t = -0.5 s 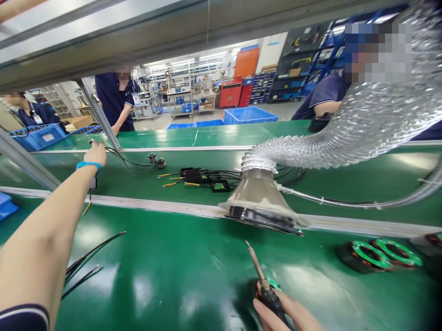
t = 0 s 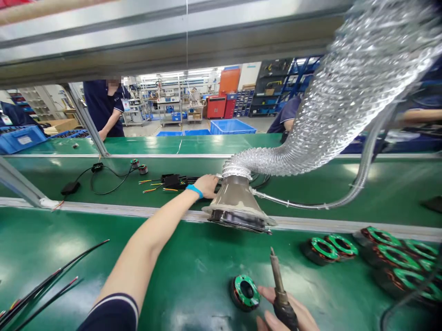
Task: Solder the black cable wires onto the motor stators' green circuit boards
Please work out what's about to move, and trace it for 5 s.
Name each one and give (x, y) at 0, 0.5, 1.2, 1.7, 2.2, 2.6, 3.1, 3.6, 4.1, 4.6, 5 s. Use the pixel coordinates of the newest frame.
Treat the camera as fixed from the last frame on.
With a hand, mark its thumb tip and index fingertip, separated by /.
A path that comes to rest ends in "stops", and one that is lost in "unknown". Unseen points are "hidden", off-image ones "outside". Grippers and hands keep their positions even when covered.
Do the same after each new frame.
soldering iron: hidden (264, 306) (244, 304) outside outside outside outside outside outside outside hidden
motor stator with green circuit board: (244, 291) (236, 270) (249, 288) (260, 302) outside outside outside outside outside outside outside
bunch of black cables with controller boxes: (185, 193) (172, 194) (119, 244) (61, 298) outside (45, 326) stops
black cable with controller box: hidden hidden hidden (110, 292) outside outside outside outside outside outside outside

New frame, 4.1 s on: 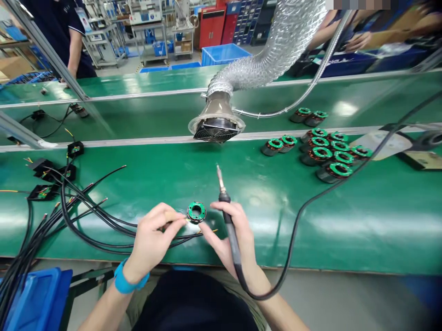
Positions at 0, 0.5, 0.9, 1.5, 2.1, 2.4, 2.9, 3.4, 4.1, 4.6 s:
soldering iron: (229, 225) (208, 217) (261, 263) (261, 252) (254, 267) (262, 261) (260, 257) (264, 248) (261, 252) (260, 253)
black cable with controller box: (124, 223) (123, 215) (126, 213) (129, 212) (130, 213) (131, 213) (133, 211) stops
left hand: (185, 221)/(189, 223) (189, 214)/(191, 217) (192, 213)/(193, 216) stops
right hand: (200, 223)/(207, 210) (196, 220)/(192, 201) (243, 245)/(230, 244) (242, 233)/(226, 233) (233, 245)/(222, 241) (244, 245)/(231, 239) (240, 239)/(225, 236) (244, 230)/(229, 233) (238, 232)/(223, 230) (237, 232)/(223, 232)

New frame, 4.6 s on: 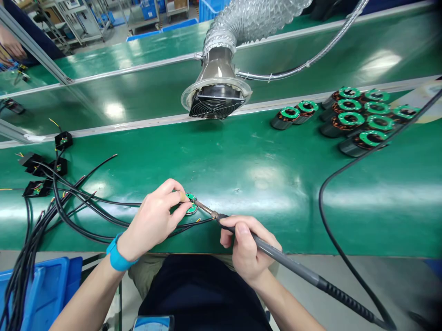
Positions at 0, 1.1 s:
soldering iron: (262, 246) (322, 147)
left hand: (189, 203)/(189, 207) (188, 209)/(188, 195)
right hand: (237, 222)/(220, 222) (303, 125)/(301, 115)

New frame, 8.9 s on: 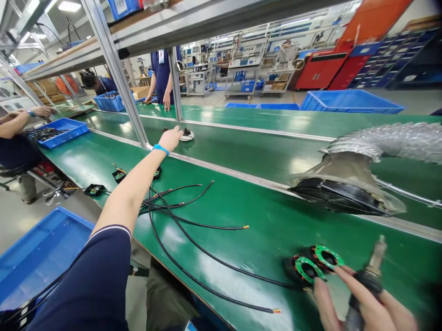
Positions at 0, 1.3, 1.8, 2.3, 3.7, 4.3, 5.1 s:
soldering iron: (364, 290) outside outside outside outside outside outside
motor stator with green circuit board: (186, 133) hidden (180, 124) (180, 124) (180, 124) (180, 124) hidden
motor stator with green circuit board: (304, 271) (392, 319) (389, 320) (387, 322) (336, 298) (327, 296) (332, 297)
motor stator with green circuit board: (325, 259) (324, 250) stops
bunch of black cables with controller boxes: (162, 204) (165, 191) (154, 199) (169, 198) (165, 198) stops
black cable with controller box: (214, 257) (217, 246) (219, 258) (223, 248) (208, 234) (205, 237) (200, 235)
left hand: (182, 140)/(184, 137) (175, 190)/(172, 187) (160, 196)/(162, 196) (171, 201)/(168, 201) (334, 275)/(308, 267) (333, 290)/(311, 282) outside
right hand: (309, 276)/(338, 263) (373, 308)/(401, 300) unknown

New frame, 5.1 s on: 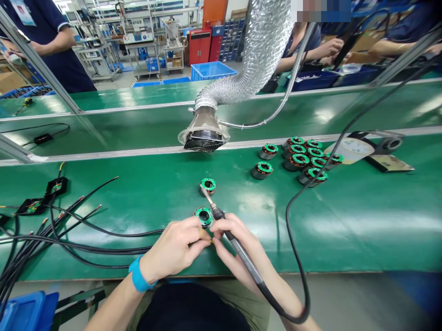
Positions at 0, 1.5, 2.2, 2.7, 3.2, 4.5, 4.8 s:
soldering iron: (235, 244) (230, 233) (263, 264) (260, 276) (264, 267) (267, 258) (268, 256)
black cable with controller box: (121, 234) (119, 244) (123, 244) (125, 243) (126, 243) (121, 237) (126, 237)
left hand: (209, 241)/(212, 246) (196, 218)/(197, 221) (196, 219)/(197, 222) (197, 219)/(197, 223) (197, 218)/(196, 223) (196, 217)/(196, 226) (197, 220)/(199, 221)
right hand: (217, 235)/(210, 232) (212, 223)/(211, 206) (244, 246)/(228, 240) (239, 254)/(225, 245) (242, 247)/(228, 240) (240, 238)/(226, 235) (241, 236)/(227, 234)

